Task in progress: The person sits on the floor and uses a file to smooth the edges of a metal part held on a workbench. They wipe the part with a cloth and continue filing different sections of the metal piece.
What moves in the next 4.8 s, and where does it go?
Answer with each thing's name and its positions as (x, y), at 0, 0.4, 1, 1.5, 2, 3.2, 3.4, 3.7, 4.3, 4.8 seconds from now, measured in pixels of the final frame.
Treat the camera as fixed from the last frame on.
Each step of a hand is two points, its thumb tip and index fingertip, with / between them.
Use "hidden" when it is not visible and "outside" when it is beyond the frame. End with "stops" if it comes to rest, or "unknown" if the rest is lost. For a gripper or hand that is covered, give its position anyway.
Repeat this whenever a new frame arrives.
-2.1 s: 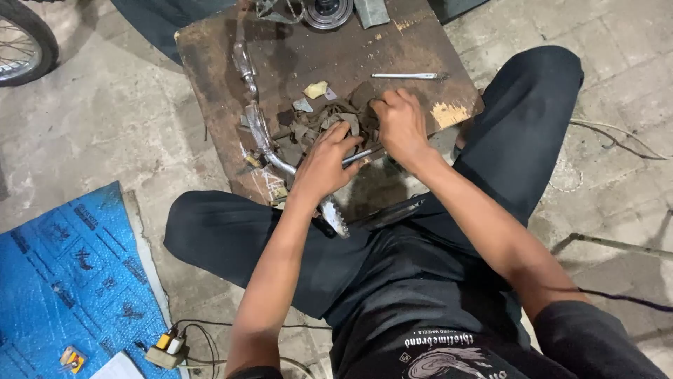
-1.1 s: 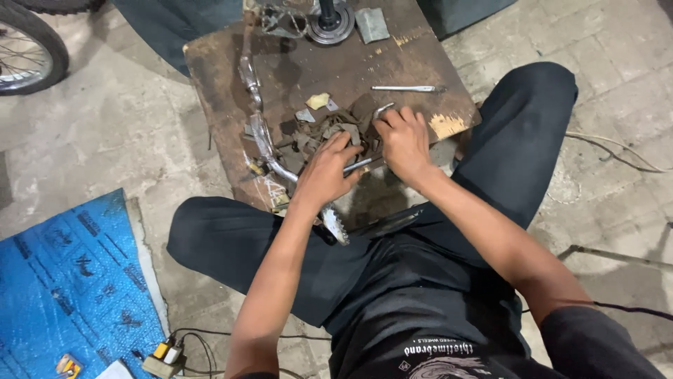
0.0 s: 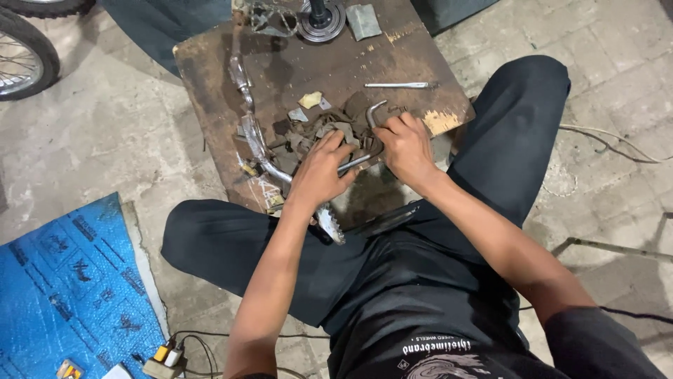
small thin dark file: (376, 130) (380, 144) (380, 138) (377, 132) (376, 127) hidden hidden (376, 125) (376, 123) (379, 128)
right hand: (379, 130)/(373, 132) (384, 148)/(377, 148) (383, 142)/(376, 140) (379, 138)/(375, 137) (380, 133)/(377, 135) (376, 123)/(370, 122) (373, 118)/(367, 117) (378, 132)/(373, 132) (378, 129)/(374, 129) (383, 131)/(377, 132)

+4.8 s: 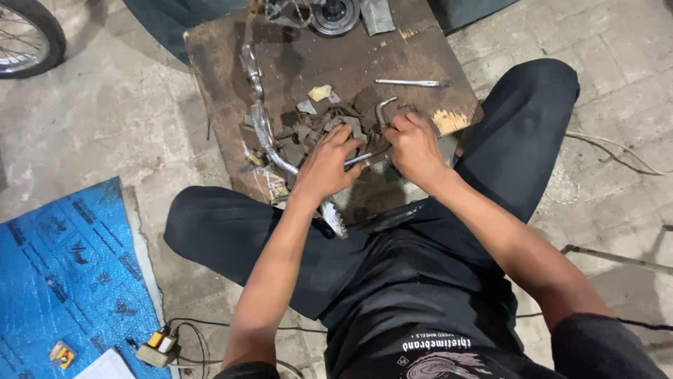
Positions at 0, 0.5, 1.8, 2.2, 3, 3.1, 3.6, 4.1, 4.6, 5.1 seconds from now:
right hand: (389, 130)/(382, 130) (386, 129)/(380, 129) (390, 131)/(383, 128) (387, 129)/(381, 128) (386, 117)/(377, 115) (387, 120)/(379, 119) (385, 115)/(375, 114) (388, 120)/(379, 118) (390, 131)/(383, 130) (389, 142)/(383, 134)

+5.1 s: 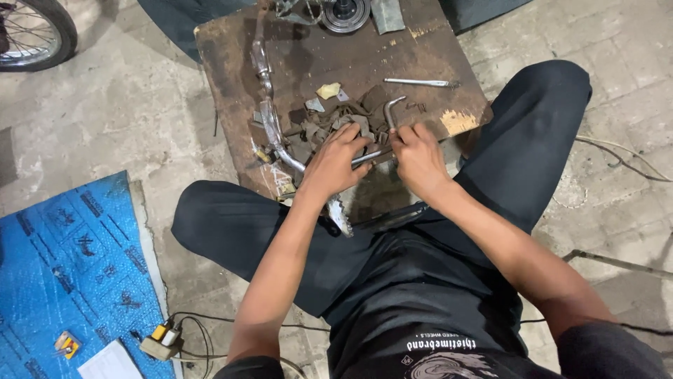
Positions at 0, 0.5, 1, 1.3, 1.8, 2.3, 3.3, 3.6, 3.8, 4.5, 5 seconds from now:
small thin dark file: (392, 131) (401, 135) (405, 133) (398, 121) (401, 128) (400, 134) (398, 126) (394, 113) (396, 118) (401, 126) (405, 138)
right hand: (396, 141)/(389, 133) (399, 149)/(395, 136) (399, 136)/(398, 128) (393, 122)/(392, 118) (398, 127)/(396, 129) (397, 130)/(396, 129) (394, 123)/(394, 121) (390, 114)/(392, 111) (392, 118)/(393, 117) (394, 123)/(398, 120) (401, 138)/(401, 133)

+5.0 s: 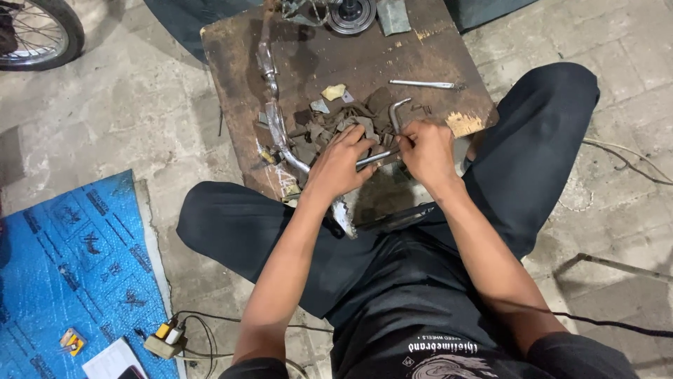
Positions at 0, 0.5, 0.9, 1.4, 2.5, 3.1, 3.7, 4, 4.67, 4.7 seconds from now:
small thin dark file: (408, 140) (398, 110) (400, 126) (400, 125) (398, 123) (399, 122) (403, 120) (405, 121) (417, 120) (417, 120)
right hand: (404, 140)/(404, 135) (393, 113)/(396, 108) (394, 130)/(399, 122) (396, 129)/(400, 122) (395, 123)/(400, 121) (395, 126)/(402, 124) (399, 122)/(403, 120) (398, 122)/(402, 120) (407, 118)/(409, 120) (407, 119)/(410, 120)

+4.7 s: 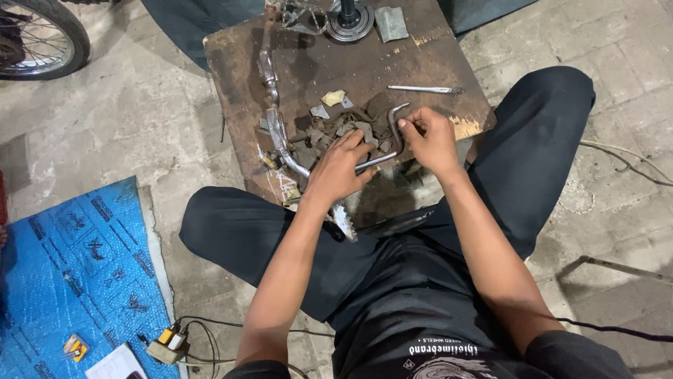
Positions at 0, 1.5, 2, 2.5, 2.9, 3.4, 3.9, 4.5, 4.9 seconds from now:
small thin dark file: (414, 124) hidden hidden (398, 162) (387, 165) hidden hidden hidden hidden
right hand: (404, 123)/(407, 125) (391, 184)/(388, 159) (393, 178)/(386, 158) (394, 163)/(389, 156) (388, 168)/(387, 166) (383, 180)/(376, 163) (386, 194)/(380, 159) (375, 199)/(375, 159) (385, 196)/(388, 154)

